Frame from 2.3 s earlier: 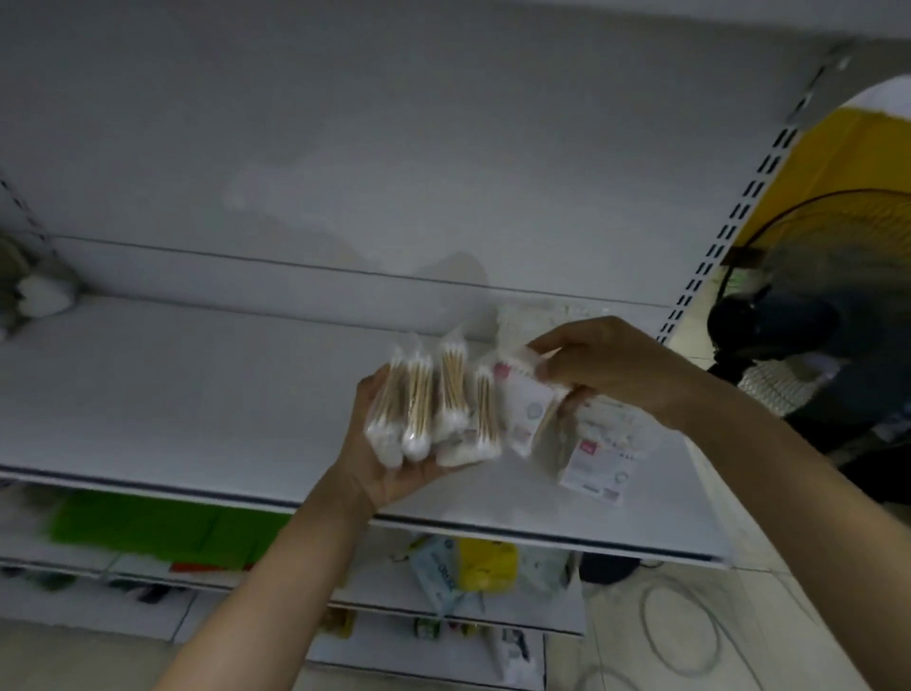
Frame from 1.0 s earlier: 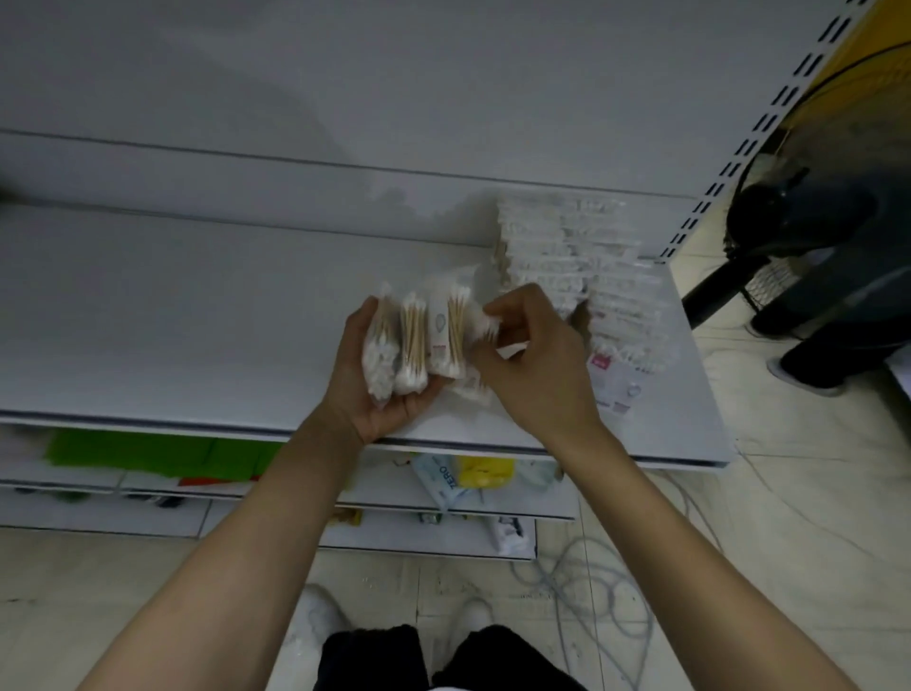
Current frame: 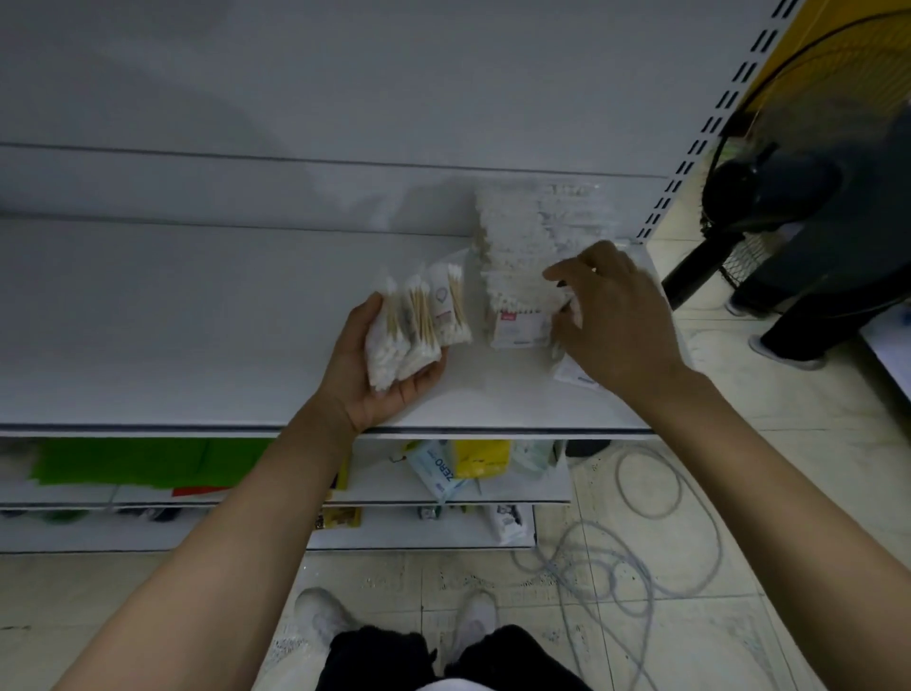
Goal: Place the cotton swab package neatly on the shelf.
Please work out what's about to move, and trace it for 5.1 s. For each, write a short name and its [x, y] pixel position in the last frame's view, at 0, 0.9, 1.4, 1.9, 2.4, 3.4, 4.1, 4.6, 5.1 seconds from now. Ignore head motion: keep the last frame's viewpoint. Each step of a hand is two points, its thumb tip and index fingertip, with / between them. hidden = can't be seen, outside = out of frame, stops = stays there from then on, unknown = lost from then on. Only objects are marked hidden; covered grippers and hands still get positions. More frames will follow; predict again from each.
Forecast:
bunch of cotton swab packs: [413, 326] [417, 371] [412, 352] [413, 350] [415, 314] [371, 309] [377, 306] [393, 277] [440, 224]
cotton swab pack with red logo: [450, 302] [473, 345] [525, 343] stops
cotton swab pack with red logo: [419, 325] [438, 370] [430, 343] [432, 342] [450, 303] [422, 226] hidden hidden hidden
left hand: [392, 300]/[434, 300] [406, 351]/[446, 338] [394, 324]/[436, 305] [400, 324]/[427, 303] [420, 291]/[426, 281] [388, 327]/[360, 297] [388, 313]/[369, 296] [406, 327]/[360, 279] [407, 335]/[379, 311]
right hand: [567, 316]/[556, 281] [466, 320]/[472, 279] [555, 338]/[550, 326] [612, 363]/[636, 315] [519, 318]/[527, 255] [449, 209]/[445, 186] [380, 239]/[382, 198] [399, 251]/[394, 232] [445, 214]/[447, 174]

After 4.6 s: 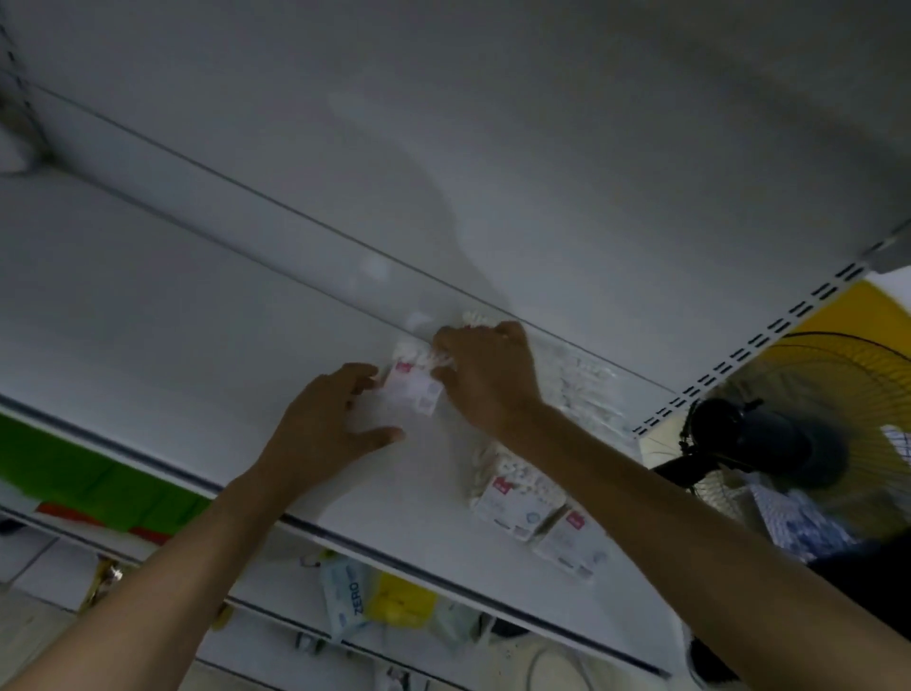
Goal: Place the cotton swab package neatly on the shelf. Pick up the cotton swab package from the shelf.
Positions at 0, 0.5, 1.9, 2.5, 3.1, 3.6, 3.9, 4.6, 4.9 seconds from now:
bunch of cotton swab packs: [413, 380] [470, 349] [478, 357] hidden hidden hidden hidden hidden hidden
left hand: [404, 433]/[379, 369] [402, 442]/[381, 405] [402, 447]/[385, 381] outside unknown
right hand: [430, 361]/[431, 341] [478, 343]/[493, 311] [506, 406]/[538, 337] [17, 545]/[112, 334] unknown

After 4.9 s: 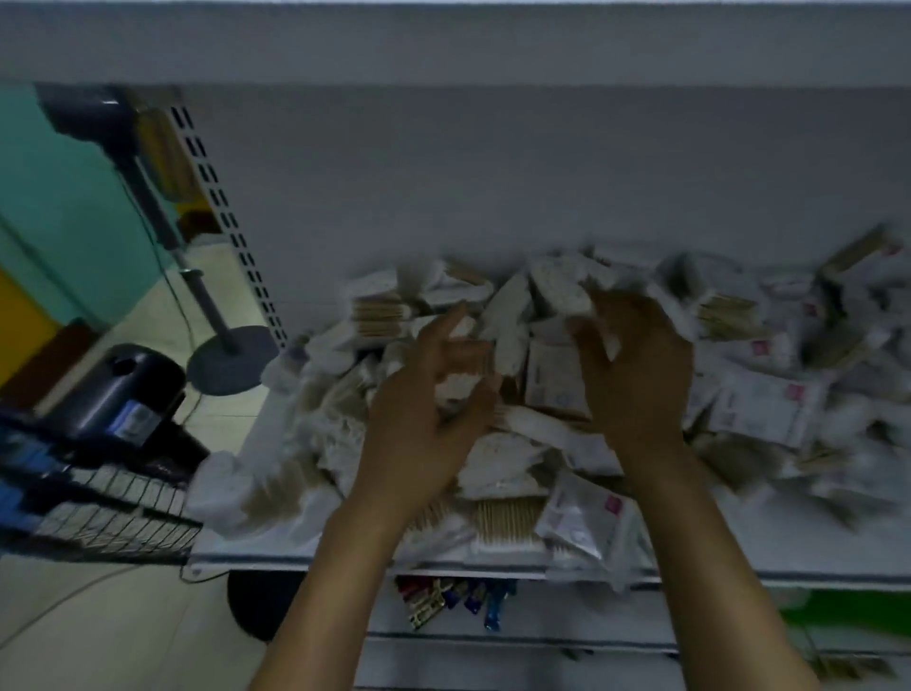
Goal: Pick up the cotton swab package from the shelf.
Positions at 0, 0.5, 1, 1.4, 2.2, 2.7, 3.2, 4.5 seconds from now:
stack of cotton swab packs: hidden [383, 355] [395, 358] [414, 357] [382, 403] [402, 401] [455, 440] [410, 404]
cotton swab pack with red logo: [557, 376] [557, 376] [557, 376] [557, 376] [569, 384] [558, 378] [520, 421] hidden
cotton swab pack with red logo: hidden hidden hidden hidden [571, 341] [571, 341] [571, 341] [577, 362]
left hand: [494, 371]/[469, 298] [377, 344]/[383, 326] [373, 355]/[385, 330] [389, 337]/[421, 307] [333, 387]/[383, 368] [361, 401]/[395, 362] [458, 431]/[465, 372] [350, 428]/[418, 362]
right hand: [585, 319]/[586, 283] [529, 322]/[558, 363] [554, 300]/[586, 337] [566, 334]/[565, 311] [529, 428]/[543, 388] [592, 371]/[588, 378] [514, 387]/[485, 391] [616, 331]/[616, 340]

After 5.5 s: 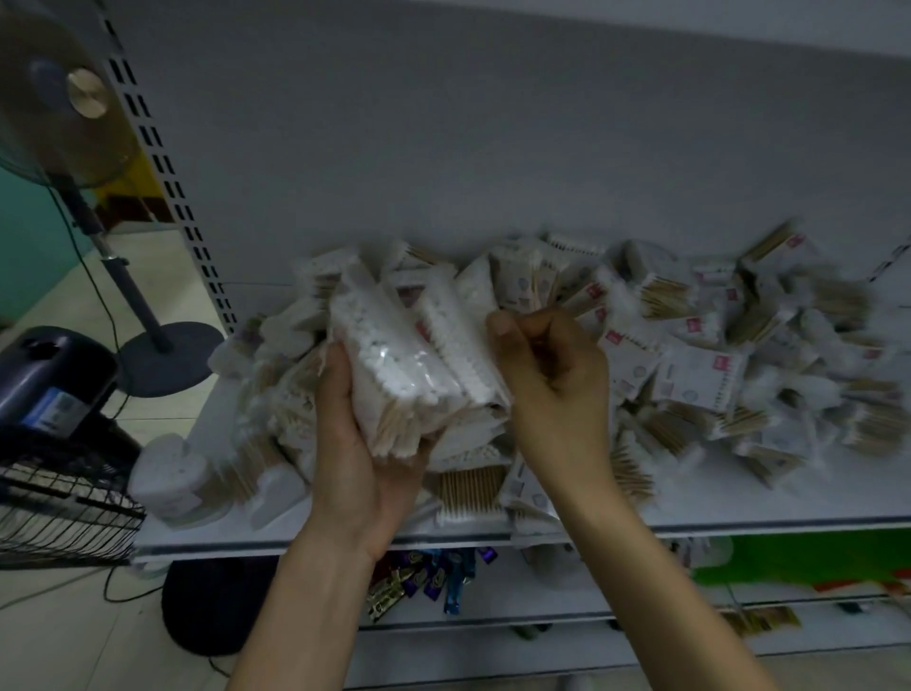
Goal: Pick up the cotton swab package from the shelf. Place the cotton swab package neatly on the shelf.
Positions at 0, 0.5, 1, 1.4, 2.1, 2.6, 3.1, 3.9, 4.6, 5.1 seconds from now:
stack of cotton swab packs: [410, 359] [444, 375] [417, 361] [548, 341] outside outside outside outside outside outside
cotton swab pack with red logo: [480, 321] [513, 339] hidden hidden hidden hidden hidden hidden hidden hidden
cotton swab pack with red logo: hidden hidden [554, 418] [658, 337] outside outside outside outside hidden hidden
left hand: [344, 345]/[411, 323] [430, 367]/[460, 320] [367, 365]/[407, 323] [497, 356]/[526, 315] outside outside outside outside outside outside
right hand: [496, 313]/[495, 353] [518, 359]/[515, 347] [560, 423]/[578, 397] [641, 322]/[644, 310] outside outside outside outside outside outside

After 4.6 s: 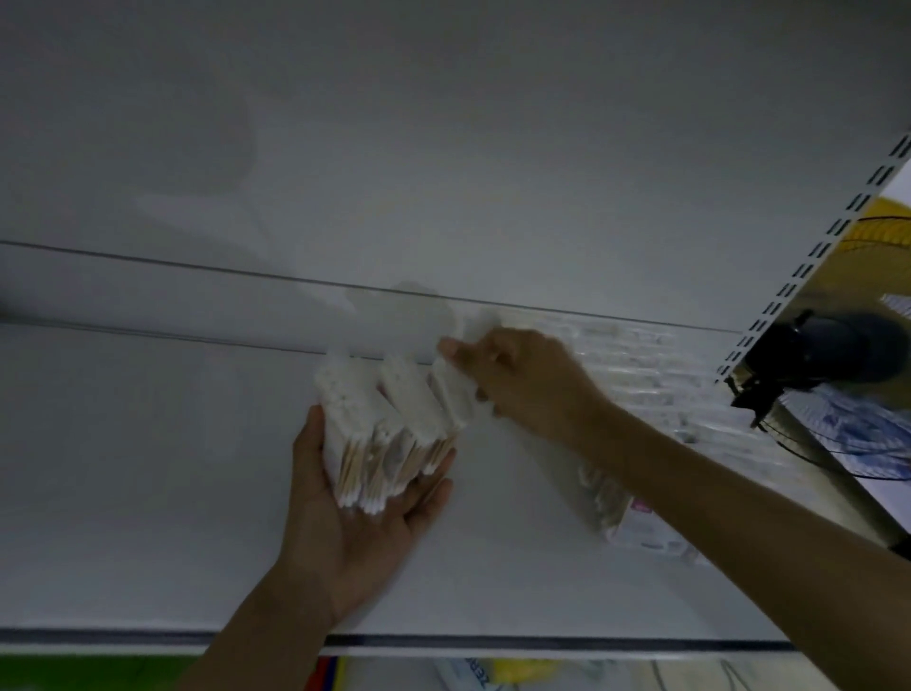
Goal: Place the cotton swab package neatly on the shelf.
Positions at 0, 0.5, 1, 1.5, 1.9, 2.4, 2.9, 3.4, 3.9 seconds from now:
stack of cotton swab packs: [387, 430] [385, 435] [392, 435] [386, 436] [391, 437] [394, 453] [402, 465] [395, 461] [392, 471]
cotton swab pack with red logo: [455, 388] [517, 380] [535, 393] hidden hidden hidden hidden hidden hidden
cotton swab pack with red logo: hidden [453, 403] [450, 401] [458, 392] [463, 386] [470, 378] [545, 413] hidden hidden
cotton swab pack with red logo: hidden [418, 425] [425, 425] [435, 427] [436, 426] [441, 430] [451, 444] [462, 429] [553, 431]
left hand: [329, 403]/[414, 402] [341, 416]/[412, 404] [342, 417]/[411, 409] [350, 404]/[422, 407] [350, 417]/[422, 404] [357, 424]/[421, 415] [356, 449]/[414, 419] [372, 438]/[425, 413] [363, 446]/[408, 413]
right hand: [441, 343]/[466, 368] [517, 365]/[535, 353] [545, 369]/[547, 361] [435, 365]/[442, 361] [460, 381]/[431, 375] [462, 380]/[462, 408] [548, 383]/[552, 367] [465, 442]/[474, 414] [587, 428]/[585, 393]

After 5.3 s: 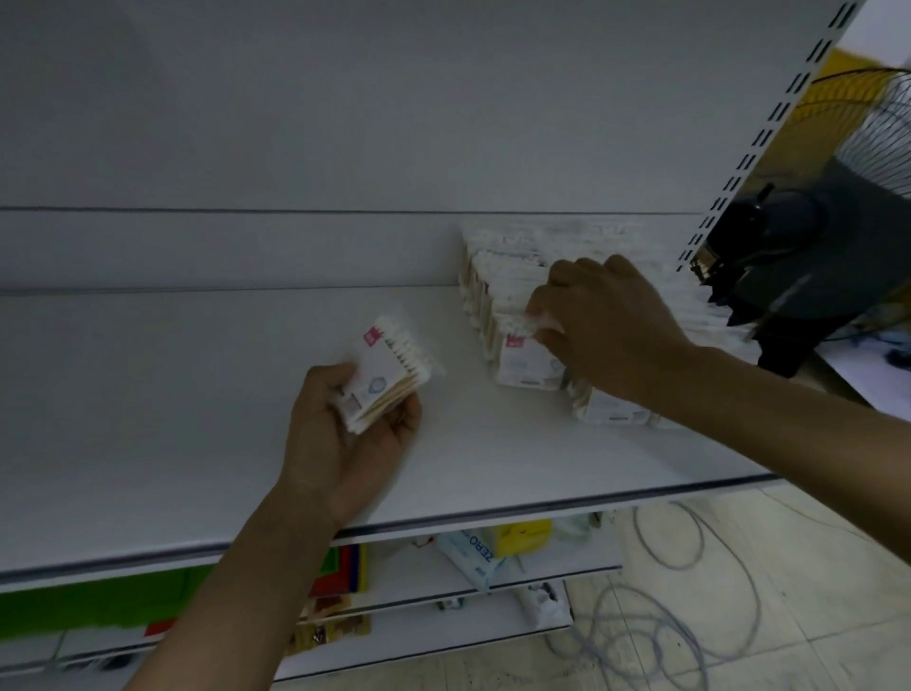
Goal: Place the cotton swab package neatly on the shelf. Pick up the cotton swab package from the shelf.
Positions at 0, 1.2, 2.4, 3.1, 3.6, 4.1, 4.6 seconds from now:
stack of cotton swab packs: [382, 373] [542, 379] hidden hidden hidden hidden hidden
left hand: [360, 363]/[377, 358] [534, 416]/[464, 336] unknown
right hand: [535, 317]/[524, 293] [570, 378]/[557, 319] unknown

